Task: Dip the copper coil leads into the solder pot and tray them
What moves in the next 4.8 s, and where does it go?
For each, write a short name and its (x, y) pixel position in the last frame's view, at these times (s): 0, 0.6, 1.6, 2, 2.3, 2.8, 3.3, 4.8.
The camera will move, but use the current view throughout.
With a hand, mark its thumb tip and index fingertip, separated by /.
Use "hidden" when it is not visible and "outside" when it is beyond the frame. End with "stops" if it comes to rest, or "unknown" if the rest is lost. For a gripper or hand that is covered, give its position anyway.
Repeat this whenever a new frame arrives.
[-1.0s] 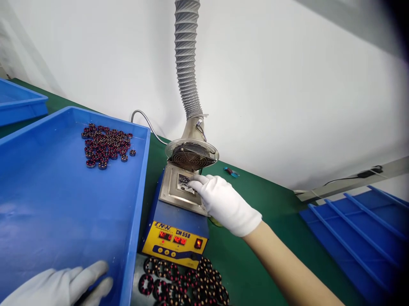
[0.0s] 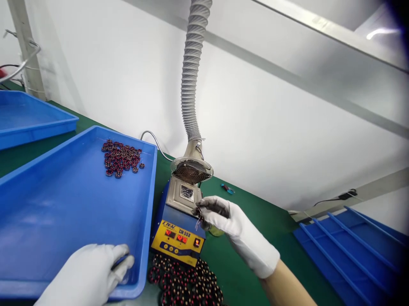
copper-wound ring coil: (203, 217) (123, 217) (95, 159) stops
copper-wound ring coil: hidden hidden outside outside (260, 296) (223, 260) (232, 271) (205, 261)
left hand: (123, 260)/(128, 255) (130, 269)/(125, 271) outside outside (246, 303)/(256, 299) (210, 262)/(228, 247) (221, 269)/(231, 256) (204, 249)/(215, 254)
right hand: (199, 211)/(198, 206) (108, 227)/(112, 213) unknown

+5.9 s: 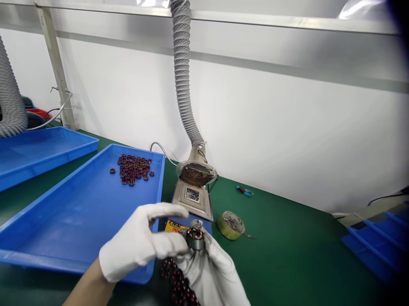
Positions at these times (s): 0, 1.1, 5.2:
copper-wound ring coil: (196, 239) (190, 246) hidden
left hand: (177, 234)/(188, 219) (192, 224)/(195, 226) unknown
right hand: (205, 239)/(196, 224) (190, 253)/(187, 256) (205, 198)/(197, 196)

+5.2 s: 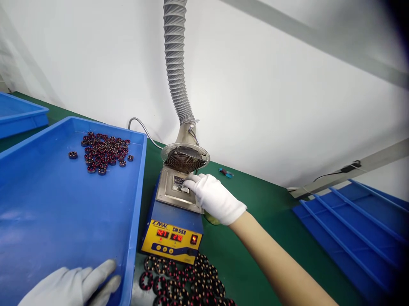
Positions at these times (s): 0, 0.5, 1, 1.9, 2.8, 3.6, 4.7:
copper-wound ring coil: hidden hidden (213, 195) (90, 184) hidden hidden hidden
copper-wound ring coil: hidden hidden hidden hidden hidden outside (195, 302)
right hand: (195, 188)/(185, 186) (196, 188)/(186, 186) (206, 193)/(207, 187) (86, 185)/(93, 176) unknown

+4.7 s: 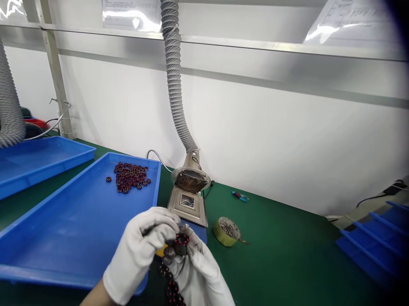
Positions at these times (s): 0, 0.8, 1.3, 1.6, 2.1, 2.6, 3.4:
copper-wound ring coil: (181, 244) (188, 242) (189, 248) (185, 254) (187, 239) (187, 249) (178, 253)
left hand: (168, 228)/(175, 231) (182, 247)/(190, 244) (172, 253)/(185, 243) (169, 242)/(174, 247) (169, 243)/(180, 249) (171, 226)/(170, 220) (177, 233)/(179, 222)
right hand: (183, 241)/(178, 230) (194, 240)/(181, 232) (193, 239)/(188, 228) (192, 233)/(185, 234) (184, 243)/(194, 233) (184, 255)/(185, 265) (171, 253)/(179, 269)

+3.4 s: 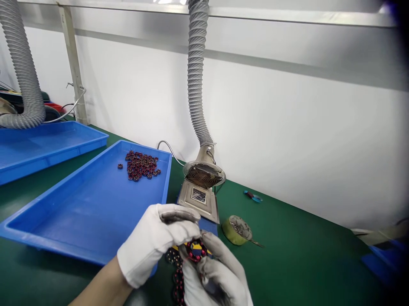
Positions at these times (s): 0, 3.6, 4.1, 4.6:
copper-wound ring coil: (196, 249) hidden (216, 189) (212, 200)
right hand: (187, 247)/(197, 265) (213, 195)/(205, 194) (219, 189)/(211, 185) (209, 196)/(210, 196)

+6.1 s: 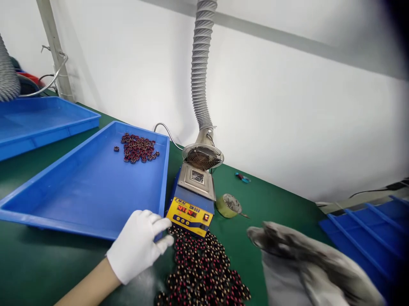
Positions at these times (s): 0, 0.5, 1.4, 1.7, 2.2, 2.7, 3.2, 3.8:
copper-wound ring coil: hidden hidden (231, 224) (237, 232) (234, 224) (226, 220) (219, 221) hidden
left hand: (169, 235)/(169, 227) (173, 226)/(175, 229) (215, 223)/(238, 212) (224, 231)/(242, 223) (226, 225)/(234, 214) (222, 220)/(235, 209) (210, 206)/(216, 199) (214, 221)/(231, 220)
right hand: (287, 247)/(293, 240) (313, 249)/(302, 233) (226, 232)/(239, 217) (248, 256)/(244, 228) (280, 225)/(267, 220) (222, 220)/(222, 206) (226, 218)/(211, 207) (214, 219)/(207, 206)

